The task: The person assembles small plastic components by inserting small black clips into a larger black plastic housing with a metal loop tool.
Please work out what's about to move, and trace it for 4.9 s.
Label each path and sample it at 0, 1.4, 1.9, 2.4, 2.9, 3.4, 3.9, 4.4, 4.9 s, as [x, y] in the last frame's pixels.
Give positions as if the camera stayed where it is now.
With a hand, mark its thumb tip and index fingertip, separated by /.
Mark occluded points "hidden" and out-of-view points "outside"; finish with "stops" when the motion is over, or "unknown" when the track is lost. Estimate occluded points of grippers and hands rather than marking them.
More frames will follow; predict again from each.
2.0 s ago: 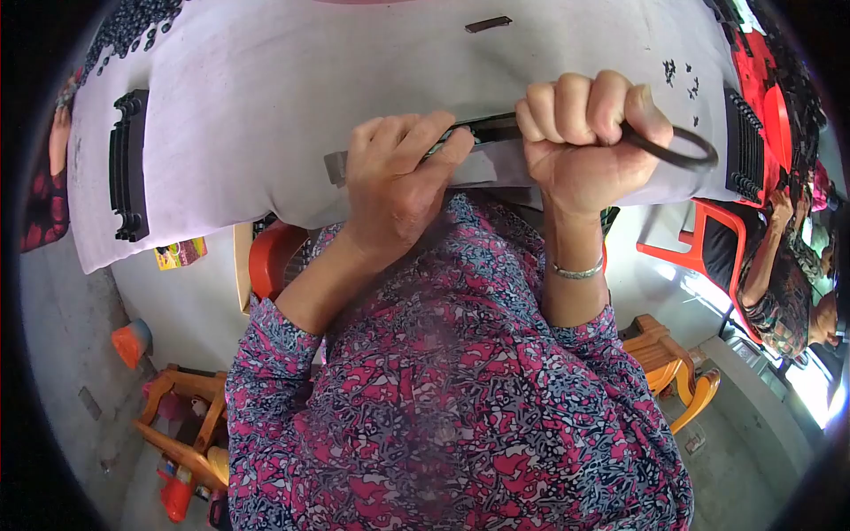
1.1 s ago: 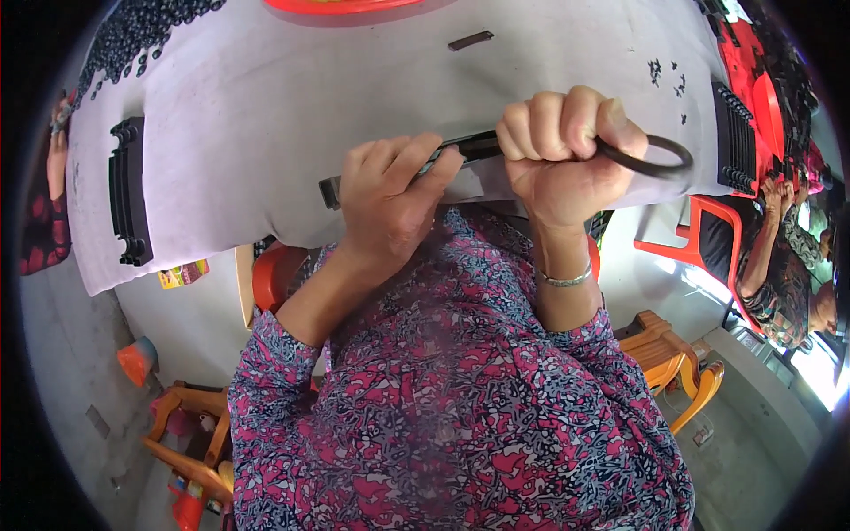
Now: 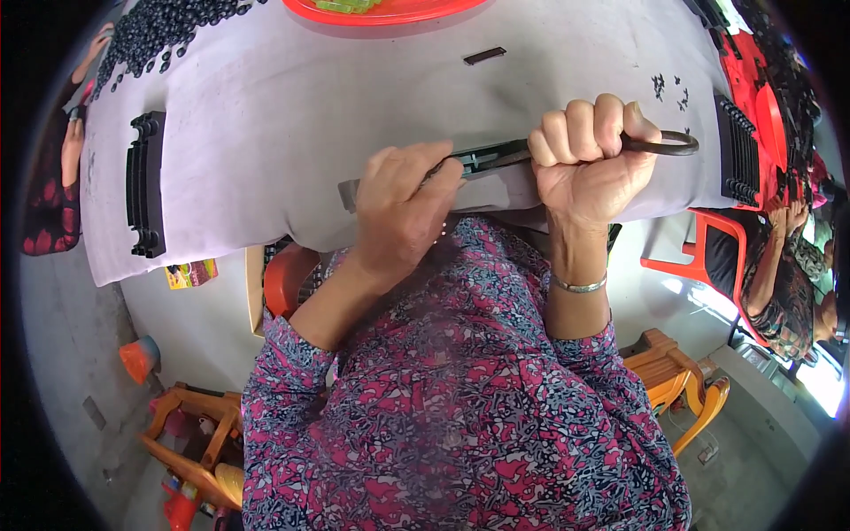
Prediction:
metal rod tool with loop handle: [612, 145] [621, 184] [605, 169] [600, 171] [605, 148] [602, 137] [611, 147] [595, 148] [608, 145]
right hand: [641, 104]/[609, 150] [654, 147]/[611, 190] [640, 131]/[597, 175] [616, 136]/[589, 181] [637, 109]/[599, 155] [628, 102]/[595, 142] [642, 109]/[606, 151] [619, 113]/[591, 155] [638, 108]/[605, 153]

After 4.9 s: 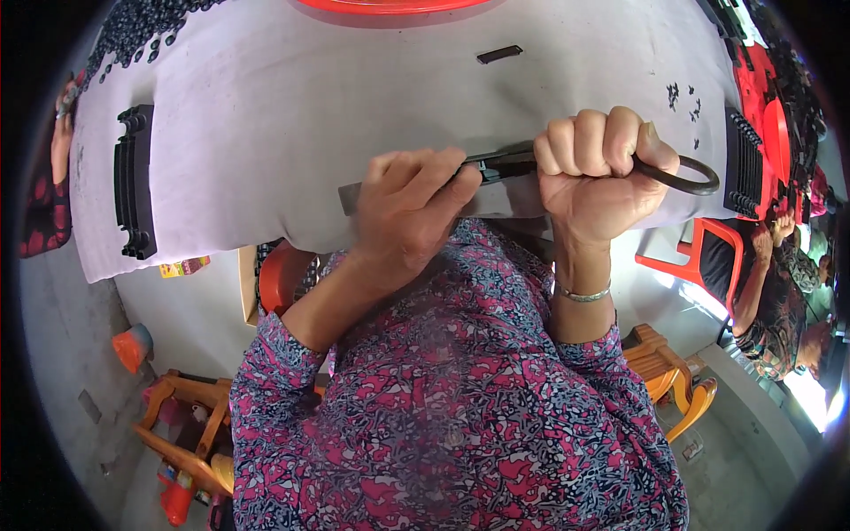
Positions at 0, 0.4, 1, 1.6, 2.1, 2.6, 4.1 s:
metal rod tool with loop handle: [624, 163] [631, 172] [639, 171] [631, 165] [624, 156] [621, 144] [529, 169]
left hand: [456, 193]/[474, 172] [459, 197]/[471, 174] [459, 199]/[472, 173] [457, 199]/[471, 175] [455, 204]/[470, 177] [459, 192]/[474, 173] [442, 197]/[442, 183]
right hand: [659, 129]/[619, 170] [663, 144]/[624, 178] [667, 137]/[631, 180] [659, 124]/[623, 171] [654, 122]/[618, 164] [655, 109]/[618, 151] [511, 184]/[513, 175]

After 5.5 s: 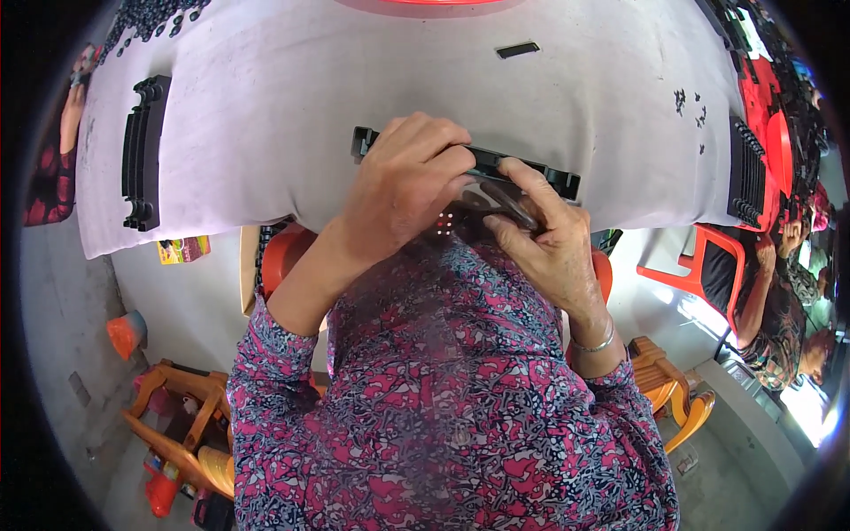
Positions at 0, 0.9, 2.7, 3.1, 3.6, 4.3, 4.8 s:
metal rod tool with loop handle: [511, 211] [529, 211] [545, 210] [535, 205] [527, 210] [545, 202] [653, 159]
left hand: [459, 177]/[458, 165] [458, 173]/[456, 163] [457, 180]/[476, 162] [458, 180]/[474, 161] [462, 186]/[475, 166] [456, 183]/[483, 167] [455, 181]/[487, 167]
right hand: [496, 221]/[508, 162] [528, 219]/[499, 161] [531, 211]/[524, 170] [521, 213]/[510, 171] [509, 227]/[505, 176] [514, 207]/[512, 167] [730, 145]/[665, 170]

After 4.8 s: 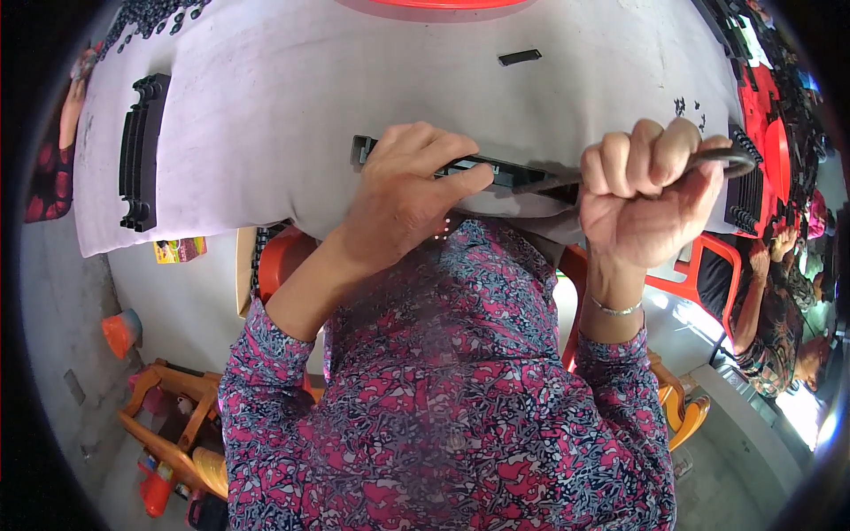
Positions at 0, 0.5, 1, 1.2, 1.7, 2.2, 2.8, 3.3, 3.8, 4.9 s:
metal rod tool with loop handle: [653, 169] [625, 142] [568, 171] [588, 152] [582, 164] [496, 215] [652, 151] [651, 162] [614, 129] [607, 112]
long black plastic housing: [471, 166] [469, 166] [469, 167] [471, 167] [466, 168] [453, 171] [459, 167] [451, 162] [467, 155] [468, 150]
left hand: [455, 187]/[487, 173] [453, 186]/[485, 175] [453, 194]/[483, 176] [457, 193]/[484, 173] [457, 193]/[483, 174] [460, 202]/[484, 179] [441, 180]/[451, 139] [423, 192]/[419, 153] [449, 184]/[462, 161] [454, 178]/[467, 149]
right hand: [730, 156]/[665, 180] [677, 123]/[631, 137] [558, 133]/[530, 157] [594, 114]/[565, 159] [613, 98]/[579, 183] [485, 164]/[447, 172] [721, 140]/[668, 151] [730, 158]/[675, 172] [672, 103]/[635, 130] [653, 85]/[627, 110]

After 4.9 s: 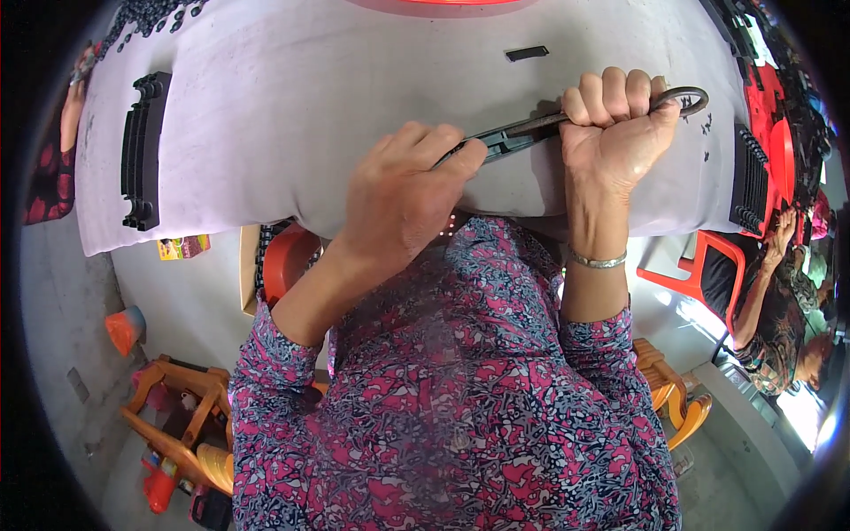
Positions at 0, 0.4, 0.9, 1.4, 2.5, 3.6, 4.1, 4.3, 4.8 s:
metal rod tool with loop handle: [615, 112] [612, 109] [609, 106] [615, 111] [625, 143] [640, 128] [634, 125] [632, 125] [622, 119]
left hand: [462, 175]/[475, 147] [465, 174]/[475, 147] [459, 173]/[473, 148] [458, 173]/[483, 150] [445, 182]/[489, 150] [453, 178]/[489, 151] [446, 197]/[488, 155] stops
right hand: [661, 85]/[635, 110] [662, 81]/[636, 108] [652, 75]/[631, 104] [662, 83]/[636, 114] [670, 121]/[616, 149] [701, 108]/[640, 133] [688, 100]/[634, 137] [691, 101]/[632, 132] [697, 107]/[628, 124]

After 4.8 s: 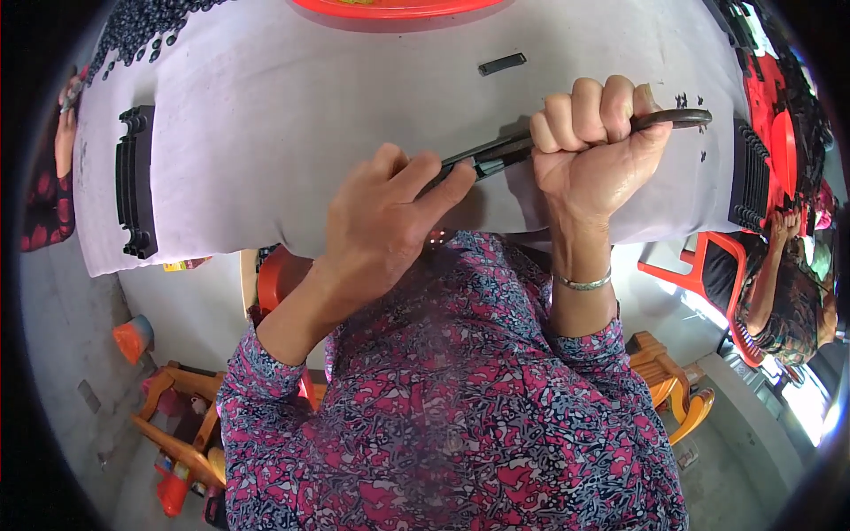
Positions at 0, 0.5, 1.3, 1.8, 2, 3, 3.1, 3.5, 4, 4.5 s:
metal rod tool with loop handle: [604, 127] [598, 125] [588, 120] [588, 118] [577, 116] [600, 125] [599, 123] [609, 136] [600, 130] [592, 115]
left hand: [427, 213]/[464, 171] [429, 206]/[469, 173] [426, 199]/[455, 171] [446, 164]/[448, 146] stops
right hand: [689, 112]/[612, 133] [655, 90]/[614, 124] [636, 79]/[605, 114] [633, 74]/[603, 112] [629, 74]/[594, 115] [660, 85]/[610, 125] [661, 89]/[612, 129] [670, 99]/[625, 142] [670, 96]/[614, 136] [657, 75]/[605, 116]

